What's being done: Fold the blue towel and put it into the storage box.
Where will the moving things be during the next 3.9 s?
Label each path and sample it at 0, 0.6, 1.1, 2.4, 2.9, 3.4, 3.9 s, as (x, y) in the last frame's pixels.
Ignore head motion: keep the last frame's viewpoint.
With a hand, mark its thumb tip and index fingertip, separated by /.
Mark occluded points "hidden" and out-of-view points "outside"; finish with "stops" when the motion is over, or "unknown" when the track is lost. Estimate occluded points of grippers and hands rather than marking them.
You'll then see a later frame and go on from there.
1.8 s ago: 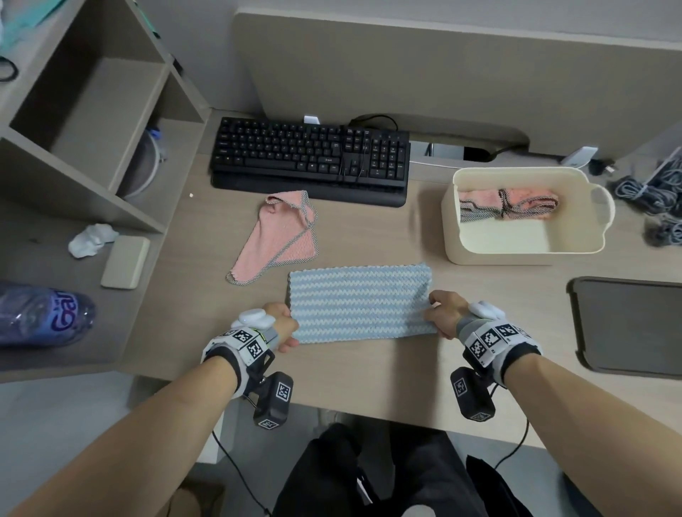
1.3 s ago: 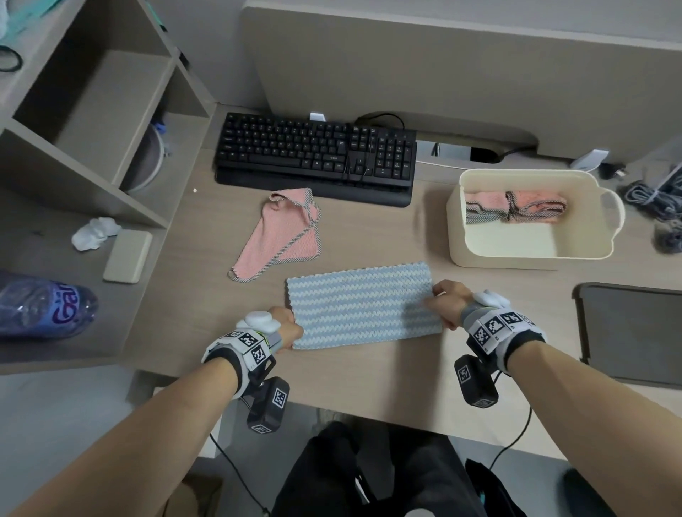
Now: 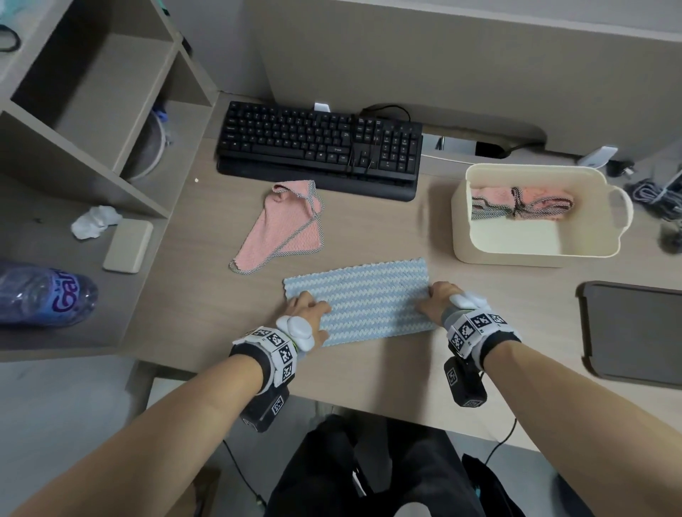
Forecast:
blue and white zigzag towel: (360, 302) (357, 304) (342, 308) (319, 310) (330, 306) (363, 271) (420, 231)
left hand: (328, 329)/(327, 307) (314, 322)/(309, 314) (312, 315)/(311, 312) (304, 316)/(286, 307) (310, 311)/(297, 316) (337, 257)/(343, 277) (393, 238)/(397, 212)
right hand: (422, 301)/(432, 299) (415, 306)/(437, 292) (382, 307)/(386, 296) (340, 312)/(352, 312) (334, 300)/(334, 295) (375, 266)/(365, 249) (454, 241)/(441, 219)

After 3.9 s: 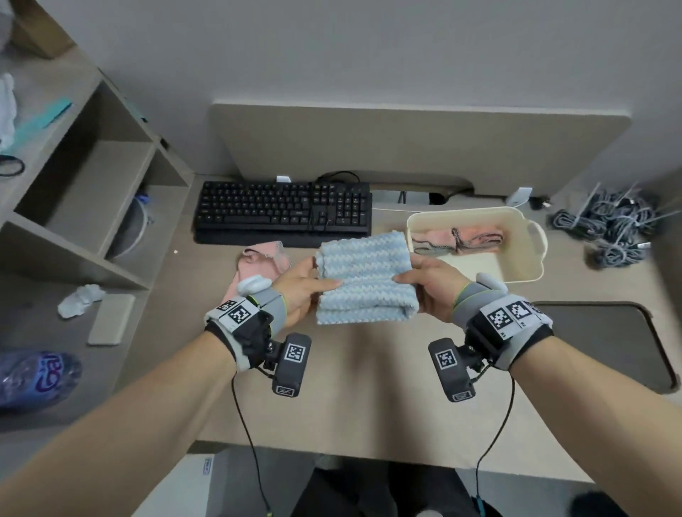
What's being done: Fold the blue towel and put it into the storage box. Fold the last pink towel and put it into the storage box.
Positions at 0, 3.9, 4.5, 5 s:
blue and white zigzag towel: (365, 278) (446, 274) (456, 266) (456, 266)
pink towel with gray trim: (259, 264) (259, 264) (274, 272) (272, 281)
left hand: (342, 287)/(344, 265) (437, 243)/(441, 248) (277, 278)/(273, 273) (254, 264)/(257, 254)
right hand: (394, 283)/(383, 266) (468, 237)/(450, 244) (345, 255)/(338, 261) (275, 260)/(262, 265)

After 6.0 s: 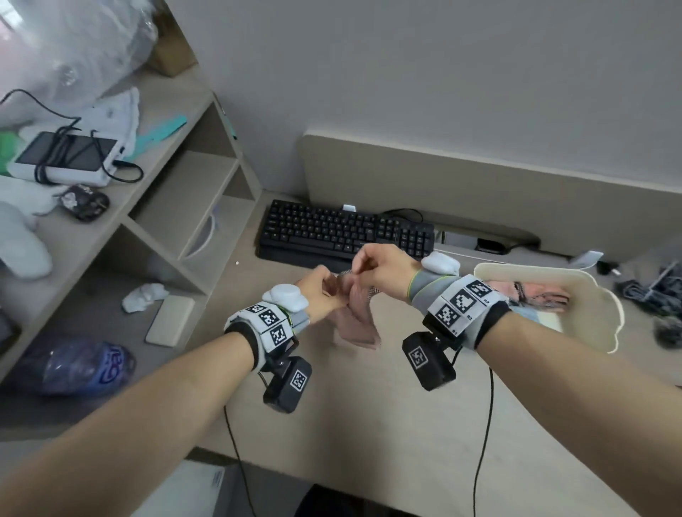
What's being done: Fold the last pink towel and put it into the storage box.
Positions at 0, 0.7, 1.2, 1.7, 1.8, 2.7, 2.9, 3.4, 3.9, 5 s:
pink towel with gray trim: (355, 316) (393, 337) (389, 311) (373, 378) (372, 377) (367, 370) (367, 372) (359, 361) (341, 359) (385, 320)
left hand: (354, 301)/(337, 292) (338, 303)/(337, 308) (332, 301)/(331, 299) (321, 382)/(327, 374) (313, 375)/(328, 367) (330, 367)/(313, 358) (332, 364)/(324, 360) (335, 363)/(331, 355) (339, 331)/(344, 351) (369, 319)/(372, 309)
right hand: (361, 281)/(357, 275) (439, 302)/(428, 304) (432, 299)/(433, 301) (419, 372)/(416, 377) (414, 367)/(414, 374) (406, 370)/(417, 365) (400, 368)/(406, 366) (392, 351)/(393, 344) (347, 365)/(345, 335) (402, 328)/(406, 320)

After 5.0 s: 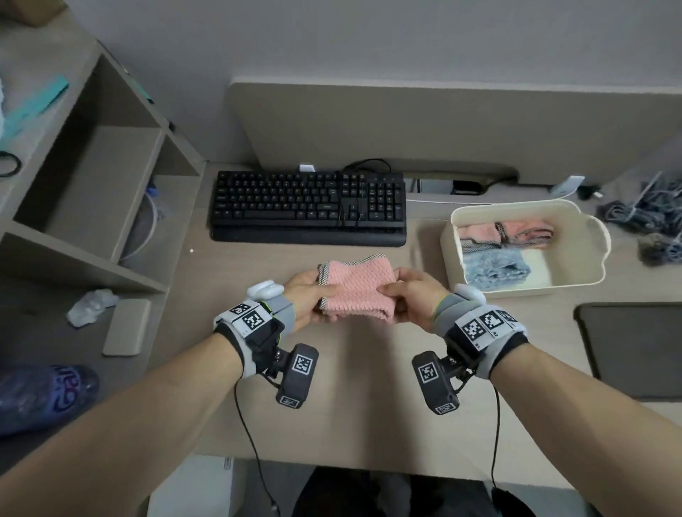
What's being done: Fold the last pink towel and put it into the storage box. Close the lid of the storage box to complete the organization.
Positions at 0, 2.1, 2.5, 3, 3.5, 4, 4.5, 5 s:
pink towel with gray trim: (358, 289) (565, 257) (559, 263) (577, 261) (568, 264) (568, 264) (568, 264) hidden
dark gray box lid: (633, 350) (633, 350) (633, 350) (633, 350) (633, 350) (660, 345) (671, 345) (625, 274)
left hand: (342, 290)/(344, 278) (538, 255)/(526, 256) (545, 265)/(530, 263) (559, 271)/(570, 266) (650, 305)/(633, 310) (620, 339)/(611, 344) (635, 325)/(647, 329) (585, 239)/(570, 252)
right hand: (380, 293)/(382, 284) (594, 241)/(585, 248) (631, 242)/(624, 251) (643, 291)/(644, 302) (676, 312)/(681, 323) outside outside outside

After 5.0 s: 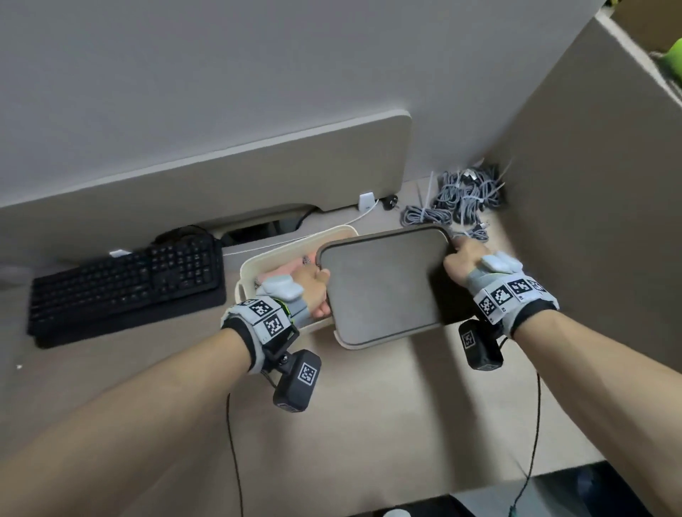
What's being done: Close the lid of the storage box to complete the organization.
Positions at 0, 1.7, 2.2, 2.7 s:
dark gray box lid: (390, 285) (299, 284) stops
cream storage box with handles: (298, 269) (307, 290) stops
left hand: (325, 271)/(326, 283) (242, 274)/(239, 272) (244, 267)/(248, 267) (253, 278)/(250, 284)
right hand: (450, 258)/(446, 252) (370, 279)/(384, 287) (369, 283)/(376, 298) (342, 271)/(362, 285)

